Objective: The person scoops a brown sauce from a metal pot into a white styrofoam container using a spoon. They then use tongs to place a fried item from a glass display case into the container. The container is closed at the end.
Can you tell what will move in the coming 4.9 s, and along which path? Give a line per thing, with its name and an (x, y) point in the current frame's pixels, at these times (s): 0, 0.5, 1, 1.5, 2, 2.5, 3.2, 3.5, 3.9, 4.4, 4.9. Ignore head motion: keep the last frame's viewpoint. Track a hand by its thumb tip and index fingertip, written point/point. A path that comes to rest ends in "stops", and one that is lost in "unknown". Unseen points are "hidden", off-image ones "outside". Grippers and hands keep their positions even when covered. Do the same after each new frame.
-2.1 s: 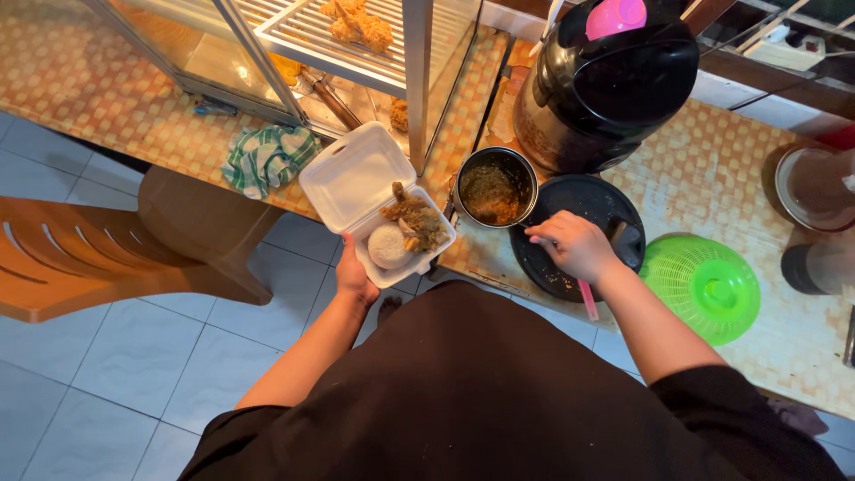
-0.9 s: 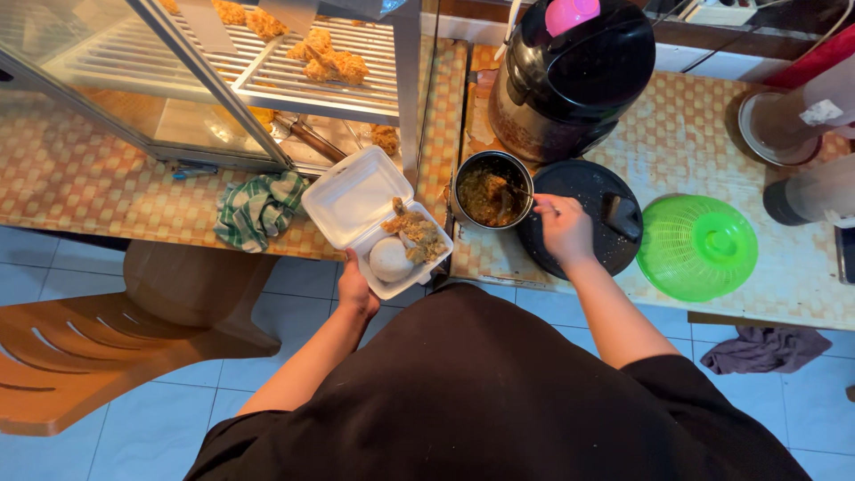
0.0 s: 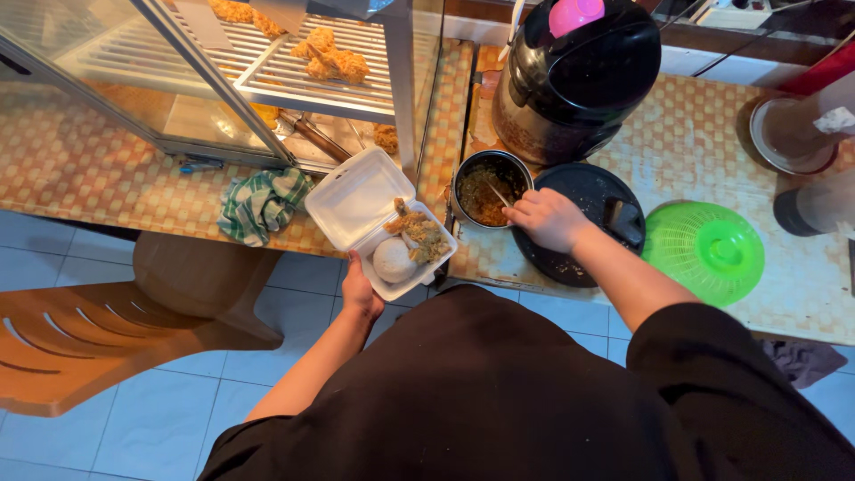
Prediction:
white styrofoam food container: (381, 223) (384, 230) (391, 237) (392, 237) (388, 229) (397, 225) (398, 231) (405, 232) (410, 228) (412, 238) (411, 237)
long metal spoon: (502, 199) (526, 199) (525, 199) (535, 201) (539, 208) (535, 210) (533, 199) (541, 197) (562, 191) (549, 185) (534, 206)
left hand: (351, 251)/(366, 244) (360, 261)/(377, 250) (370, 271)/(387, 259) (370, 271)/(387, 257) (363, 260)/(381, 249) (370, 256)/(387, 246) (375, 264)/(390, 251) (381, 265)/(398, 251) (388, 262)/(401, 251) (396, 273)/(406, 261) (395, 272)/(405, 259)
right hand: (515, 224)/(507, 215) (540, 183)/(532, 195) (529, 199)/(524, 194) (547, 200)/(540, 200) (548, 206)/(547, 205) (566, 199)/(553, 206) (588, 190)/(572, 196) (607, 192)/(590, 198) (620, 184)/(603, 189) (592, 203)/(583, 198) (544, 206)/(539, 203)

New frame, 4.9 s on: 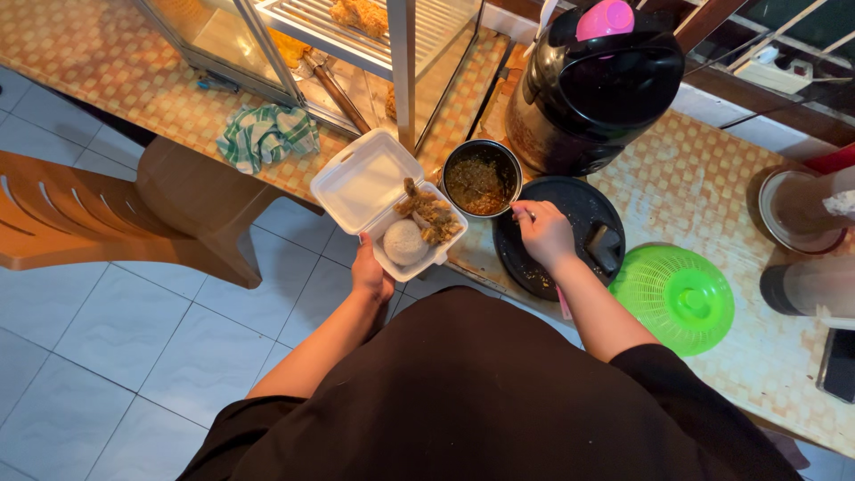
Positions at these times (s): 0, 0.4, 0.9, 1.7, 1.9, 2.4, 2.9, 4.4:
white styrofoam food container: (389, 206) (389, 206) (383, 199) (356, 186) (359, 184) (355, 177) (361, 175) (348, 172)
long metal spoon: (510, 204) (513, 212) (529, 203) (503, 181) (500, 191) (482, 175) (503, 203) (497, 215)
left hand: (362, 234)/(379, 226) (362, 232)/(377, 226) (353, 224)/(372, 220) (324, 211)/(347, 205) (325, 209)/(348, 207) (328, 200)/(342, 201) (336, 198)/(344, 204) (443, 205)/(437, 193)
right hand: (519, 207)/(516, 204) (525, 205)/(521, 205) (578, 202)/(562, 206) (521, 200)/(518, 196) (500, 191)/(497, 184) (483, 199)/(482, 189) (535, 194)/(518, 200) (526, 206)/(509, 213)

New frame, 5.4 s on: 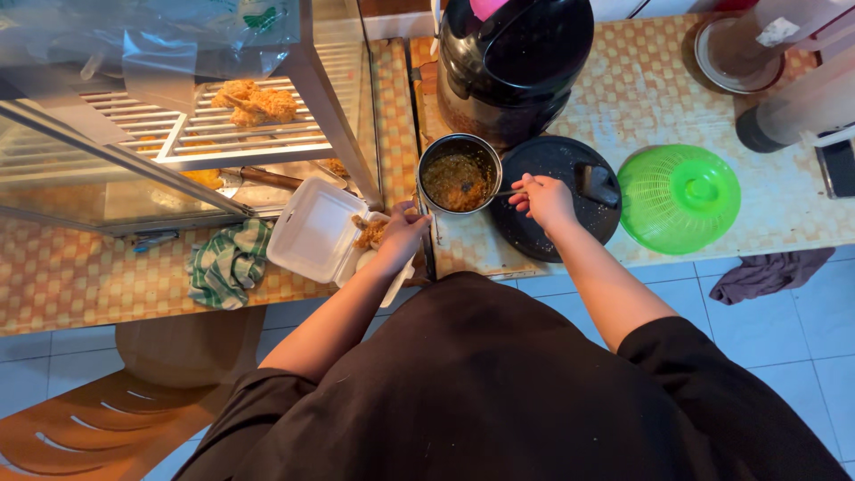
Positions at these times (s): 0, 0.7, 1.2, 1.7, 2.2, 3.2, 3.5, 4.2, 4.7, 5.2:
small metal sauce pot: (460, 174) (454, 173) (458, 178) (475, 182) (473, 189) stops
long metal spoon: (505, 194) (474, 192) (470, 181) (515, 192) (504, 191) (518, 208) (500, 201) (502, 217) (497, 189) (508, 190)
left hand: (428, 218)/(413, 203) (420, 193)/(411, 174) (430, 197)/(418, 175) (442, 205)/(429, 175) (436, 198)/(431, 167) stops
right hand: (523, 176)/(511, 188) (486, 200)/(475, 189) (494, 199)/(477, 189) (532, 185)/(522, 187) (521, 212)/(512, 201) (531, 225)/(523, 215) (507, 207)/(506, 201) (522, 228)/(510, 219) (522, 218)/(508, 205) (530, 205)/(521, 197)

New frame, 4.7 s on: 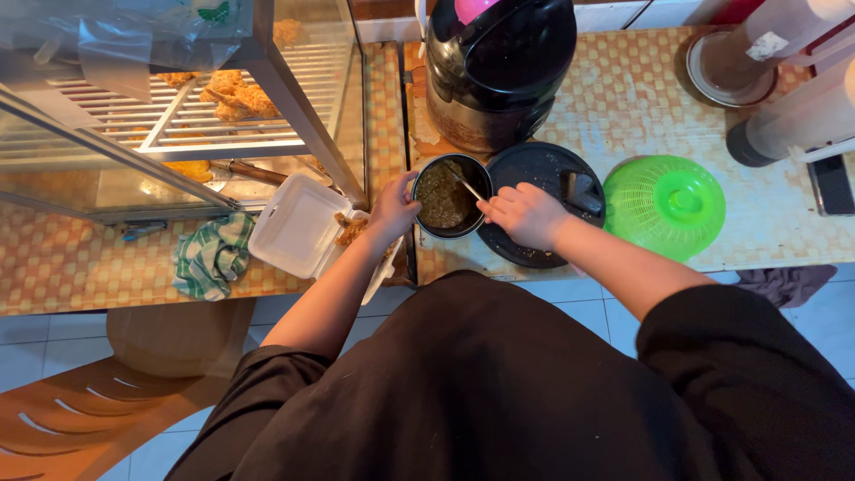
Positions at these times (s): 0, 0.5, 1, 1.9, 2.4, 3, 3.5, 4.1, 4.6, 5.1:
small metal sauce pot: (450, 195) (452, 191) (446, 187) (440, 181) (440, 181) (440, 181) (440, 181) (441, 179) stops
long metal spoon: (473, 191) (483, 191) (478, 203) (478, 199) (484, 189) (480, 202) (467, 205) (457, 175) (466, 168) (478, 203)
left hand: (415, 205)/(414, 172) (414, 203)/(413, 170) (411, 198)/(406, 173) (369, 240)/(347, 227) (346, 282)/(305, 286) (327, 264)/(328, 261) (361, 262)/(349, 270) (419, 209)/(416, 214) (415, 210)/(408, 215) (406, 179)/(397, 173)
right hand: (497, 221)/(483, 207) (503, 208)/(495, 200) (489, 214)/(483, 206) (484, 201)/(473, 194) (495, 195)/(490, 190) (484, 204)/(481, 203) (472, 204)/(477, 203) (466, 173)/(472, 172) (484, 152)/(477, 157) (497, 213)/(487, 206)

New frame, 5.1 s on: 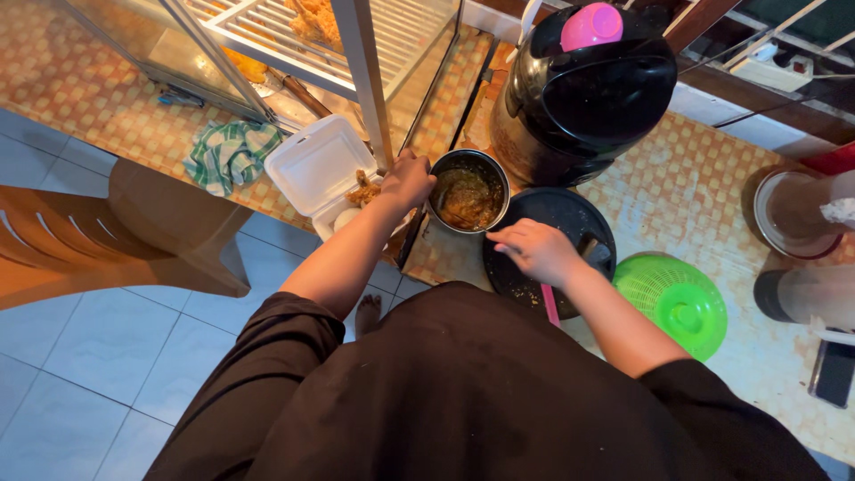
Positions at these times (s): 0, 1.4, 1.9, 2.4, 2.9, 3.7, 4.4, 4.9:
long metal spoon: (485, 232) (493, 198) (483, 205) (489, 216) (478, 227) (485, 195) (508, 202) (495, 204)
left hand: (432, 179)/(427, 169) (432, 202)/(424, 203) (431, 203)/(423, 205) (433, 203)/(423, 199) (440, 167)/(432, 158) (433, 206)/(423, 204) (429, 189)/(425, 186) (428, 190)/(424, 189)
right hand: (498, 250)/(492, 239) (505, 200)/(506, 205) (492, 217)/(489, 209) (499, 218)/(494, 212) (486, 239)/(482, 229) (499, 224)/(494, 213) (528, 190)/(521, 204) (509, 208)/(505, 204)

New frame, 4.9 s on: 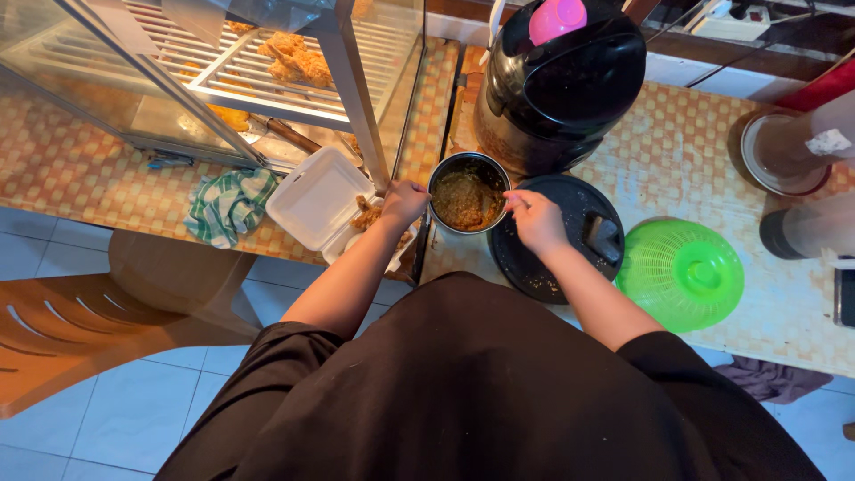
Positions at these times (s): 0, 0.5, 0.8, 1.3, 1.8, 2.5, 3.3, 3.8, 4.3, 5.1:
long metal spoon: (498, 195) (490, 209) (485, 188) (481, 198) (487, 196) (507, 222) (496, 210) (507, 192) (509, 223) (502, 205)
left hand: (428, 196)/(424, 196) (429, 196)/(425, 194) (428, 195)/(423, 195) (425, 195)/(421, 195) (427, 196)/(423, 195) (429, 196)/(424, 196) (430, 196)/(426, 196) (430, 198)/(425, 198) (429, 197)/(424, 197) (399, 223)/(389, 217)
right hand: (512, 196)/(507, 193) (499, 210)/(495, 208) (504, 217)/(496, 206) (488, 206)/(493, 204) (508, 183)/(495, 192) (519, 230)/(511, 223) (504, 213)/(508, 212) (520, 199)/(514, 190) (517, 228)/(513, 222) (511, 189)/(507, 197)

